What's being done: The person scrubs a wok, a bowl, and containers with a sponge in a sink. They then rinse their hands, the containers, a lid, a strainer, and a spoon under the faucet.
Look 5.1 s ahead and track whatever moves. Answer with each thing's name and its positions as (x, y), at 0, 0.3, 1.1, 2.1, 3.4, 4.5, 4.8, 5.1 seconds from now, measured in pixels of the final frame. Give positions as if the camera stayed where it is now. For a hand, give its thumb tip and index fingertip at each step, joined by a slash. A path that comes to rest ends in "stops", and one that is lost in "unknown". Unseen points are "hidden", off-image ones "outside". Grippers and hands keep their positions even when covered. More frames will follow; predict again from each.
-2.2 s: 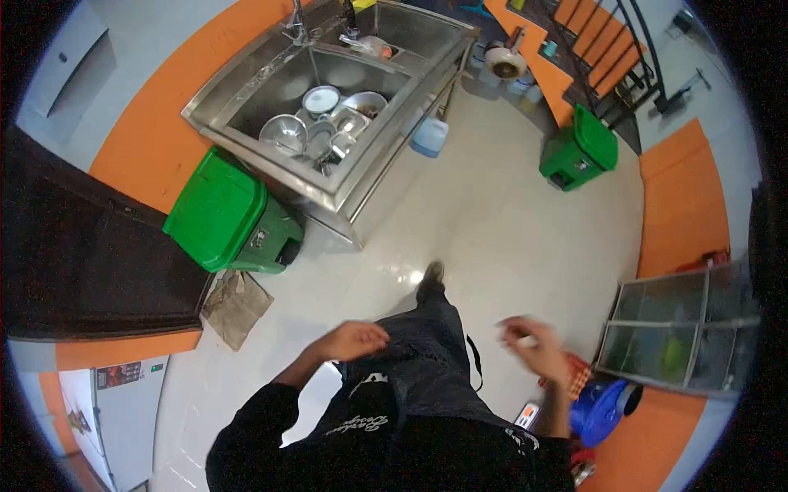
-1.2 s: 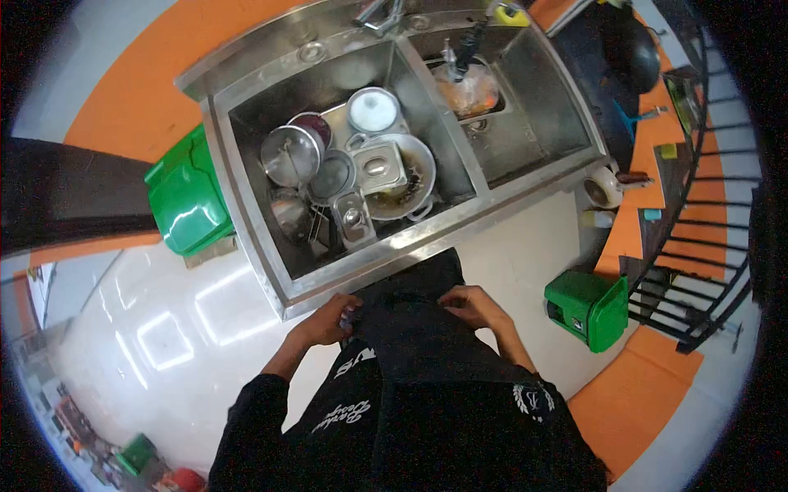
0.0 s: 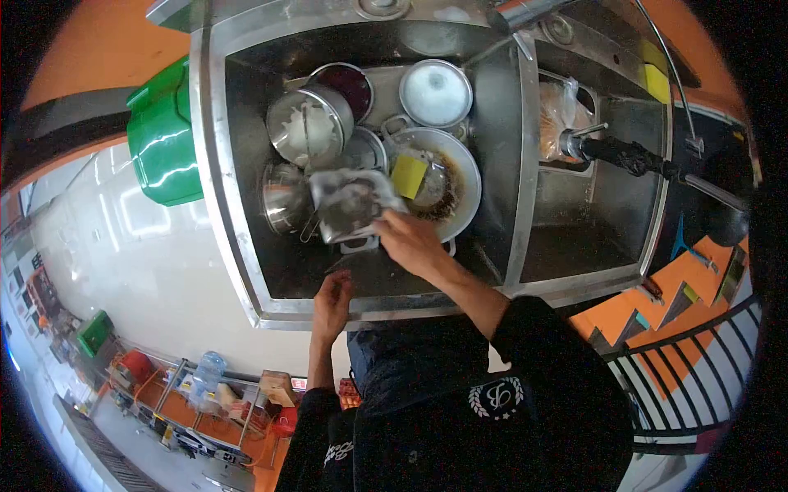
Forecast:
two-handled metal wok: (431, 184) (431, 184) (422, 195) (412, 211) (401, 257) (391, 252) (381, 245) (377, 256)
yellow sponge: (409, 176) (409, 176) (431, 156) (431, 131) (406, 300) (344, 187) (334, 198) (363, 171)
large square steel lid: (355, 204) (350, 187) (384, 139) stops
left hand: (348, 284)/(348, 275) (367, 264)/(367, 254) (430, 243)/(429, 244) (412, 251)/(419, 249) (377, 307)/(378, 291) (367, 314)/(341, 287) (352, 318)/(326, 286) (355, 322)/(332, 293)
right hand: (386, 236)/(384, 229) (373, 214)/(368, 205) (430, 150)/(431, 136) (432, 134)/(432, 107) (398, 301)/(399, 296) (344, 207)/(345, 184) (336, 202)/(344, 168) (371, 183)/(371, 159)

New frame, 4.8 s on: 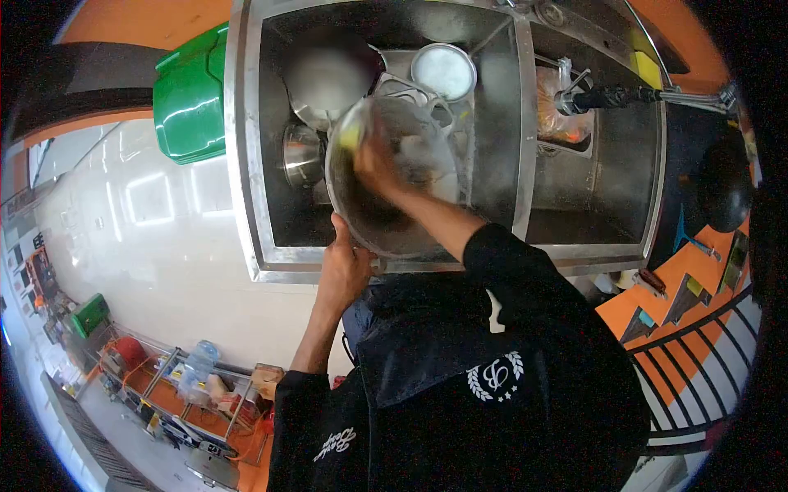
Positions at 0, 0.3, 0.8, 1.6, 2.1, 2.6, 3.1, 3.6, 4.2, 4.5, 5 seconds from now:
two-handled metal wok: (393, 178) (388, 193) (379, 186) (380, 189) (371, 190) (374, 200) (379, 189) (386, 140) (386, 174) (382, 150) (364, 137)
yellow sponge: (351, 135) (378, 121) (345, 225) (416, 187) (410, 223) (400, 238) (399, 152) (356, 164) (394, 98) (407, 85) (435, 68)
left hand: (360, 247)/(336, 213) (362, 256)/(341, 229) (353, 254)/(348, 242) (358, 246)/(353, 232) (355, 246)/(350, 229) (347, 240)/(330, 215) (341, 207)/(346, 207) (317, 145)/(338, 153) (325, 158)/(340, 166) (315, 155)/(326, 168) (292, 154)/(312, 156)
right hand: (352, 143)/(362, 113) (385, 136)/(386, 113) (358, 234)/(347, 224) (422, 194)/(416, 179) (420, 225)/(409, 210) (401, 254)/(394, 235) (403, 167)/(391, 147) (360, 185)/(361, 154) (375, 121)/(381, 101) (403, 91)/(411, 73) (434, 70)/(440, 70)

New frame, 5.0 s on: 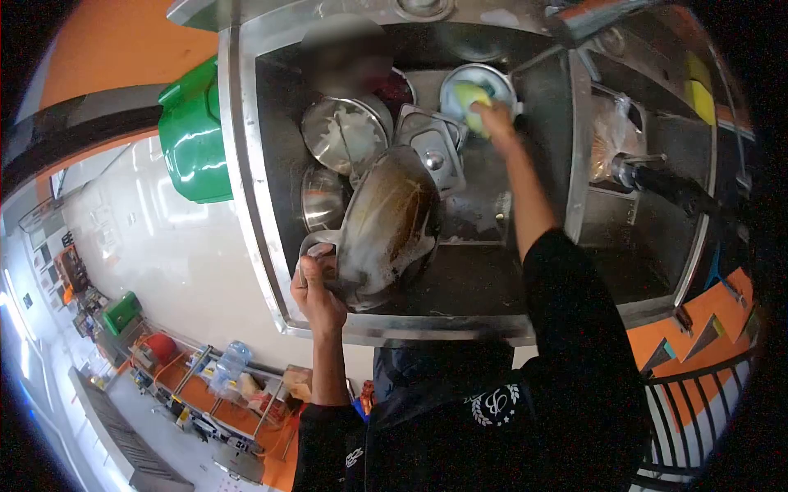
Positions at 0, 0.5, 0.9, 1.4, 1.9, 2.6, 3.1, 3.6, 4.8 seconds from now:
two-handled metal wok: (385, 226) (382, 211) (380, 189) (390, 239) (398, 246) (503, 213) (482, 236) stops
yellow sponge: (472, 102) (377, 306) (416, 292) (360, 205) (380, 217) (499, 272) (524, 279) (498, 128) (485, 112)
left hand: (302, 257)/(327, 250) (283, 257)/(317, 229) (299, 264)/(329, 244) (300, 272)/(340, 258) (316, 272)/(349, 266) (478, 256)/(481, 249) (499, 287)/(506, 269) (503, 306)/(517, 272) (407, 221)/(403, 218)
right hand: (470, 106)/(477, 103) (387, 320)/(389, 307) (414, 296)/(445, 277) (374, 234)/(371, 208) (384, 238)/(379, 206) (505, 252)/(489, 248) (540, 249)/(532, 242) (488, 119)/(495, 97) (483, 111)/(492, 102)

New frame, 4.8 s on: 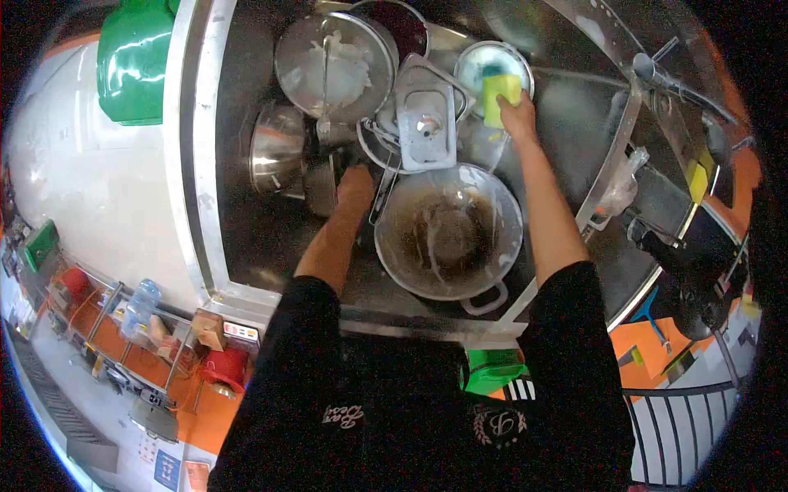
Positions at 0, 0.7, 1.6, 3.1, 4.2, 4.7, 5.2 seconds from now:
yellow sponge: (500, 98) (367, 229) (362, 296) (356, 269) (360, 261) (368, 239) (390, 231)
dark-handled spoon: hidden (332, 159) (291, 225) (286, 217) (351, 227) (375, 254) (409, 235)
left hand: (365, 185)/(360, 180) (349, 190)/(361, 186) (323, 318)/(343, 305) (310, 253)/(323, 259) (311, 198)/(339, 196) (366, 234)/(399, 234) (399, 257)/(391, 243)
right hand: (500, 96)/(510, 91) (380, 240)/(363, 218) (382, 312)/(367, 302) (373, 284)/(370, 268) (359, 274)/(358, 257) (368, 257)/(357, 230) (414, 249)/(402, 233)

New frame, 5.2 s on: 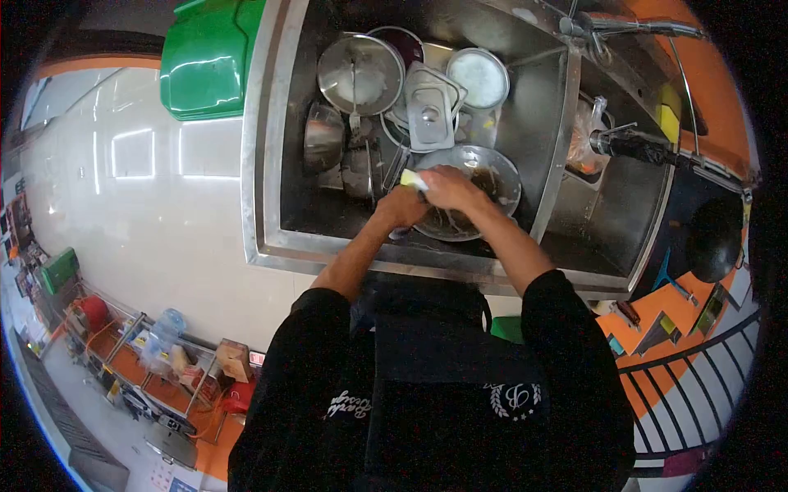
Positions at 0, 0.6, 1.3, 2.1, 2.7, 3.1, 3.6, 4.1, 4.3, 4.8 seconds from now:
yellow sponge: (412, 180) (469, 158) (473, 74) (467, 81) (480, 70) (492, 80) (481, 78) (486, 82) (450, 95) (381, 120)
dark-handled spoon: (427, 192) (452, 189) (475, 128) stops
rectangular steel container: (361, 171) (361, 171) (377, 166) (354, 139) (350, 132) (337, 127) (345, 134) (365, 134) (381, 142) (377, 151)
left hand: (422, 204)/(415, 197) (444, 186)/(431, 175) (370, 174)/(365, 171) (349, 153)/(342, 144) (349, 157)/(353, 149) (328, 139)/(330, 131) (336, 141)/(329, 138) (357, 149)/(351, 146) (368, 161)/(362, 149) (363, 171)/(354, 157)
right hand: (433, 191)/(422, 182) (479, 166)/(480, 162) (473, 87)/(475, 74) (473, 89)/(475, 70) (474, 81)/(484, 63) (467, 80)/(466, 67) (480, 84)/(481, 70) (501, 68)/(488, 59) (458, 86)/(451, 54) (335, 131)/(342, 114)

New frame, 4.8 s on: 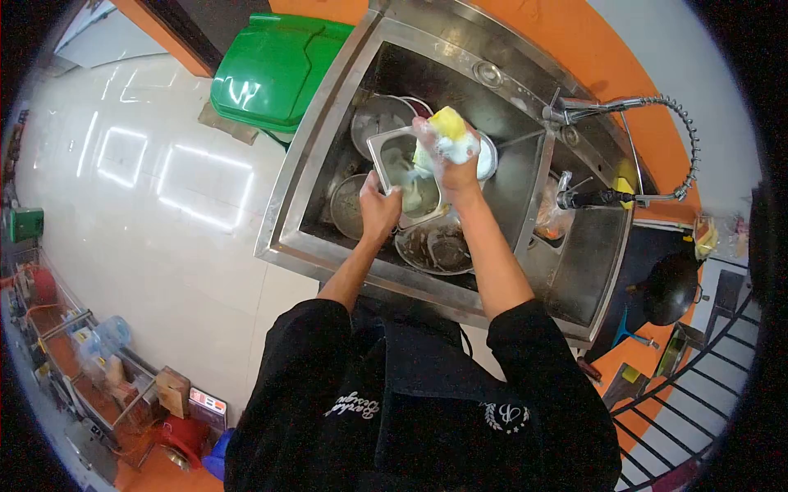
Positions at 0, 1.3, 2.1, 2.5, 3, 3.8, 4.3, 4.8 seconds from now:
yellow sponge: (446, 133) (458, 238) (456, 235) (456, 234) (452, 234) (456, 218) (475, 155) (427, 178)
rectangular steel container: (408, 176) (379, 173) (390, 188) (386, 190) (395, 199) (345, 208) (369, 202) (389, 185)
left hand: (397, 187)/(392, 175) (374, 192)/(369, 179) (374, 192)/(371, 179) (372, 196)/(368, 184) (377, 203)/(375, 189) (383, 198)/(380, 193) (361, 196)/(356, 184) (377, 182)/(365, 167)
right hand: (415, 132)/(421, 124) (453, 230)/(462, 224) (453, 227)/(462, 221) (455, 226)/(464, 221) (451, 227)/(458, 221) (452, 211)/(456, 212) (473, 161)/(480, 152) (429, 174)/(430, 170)

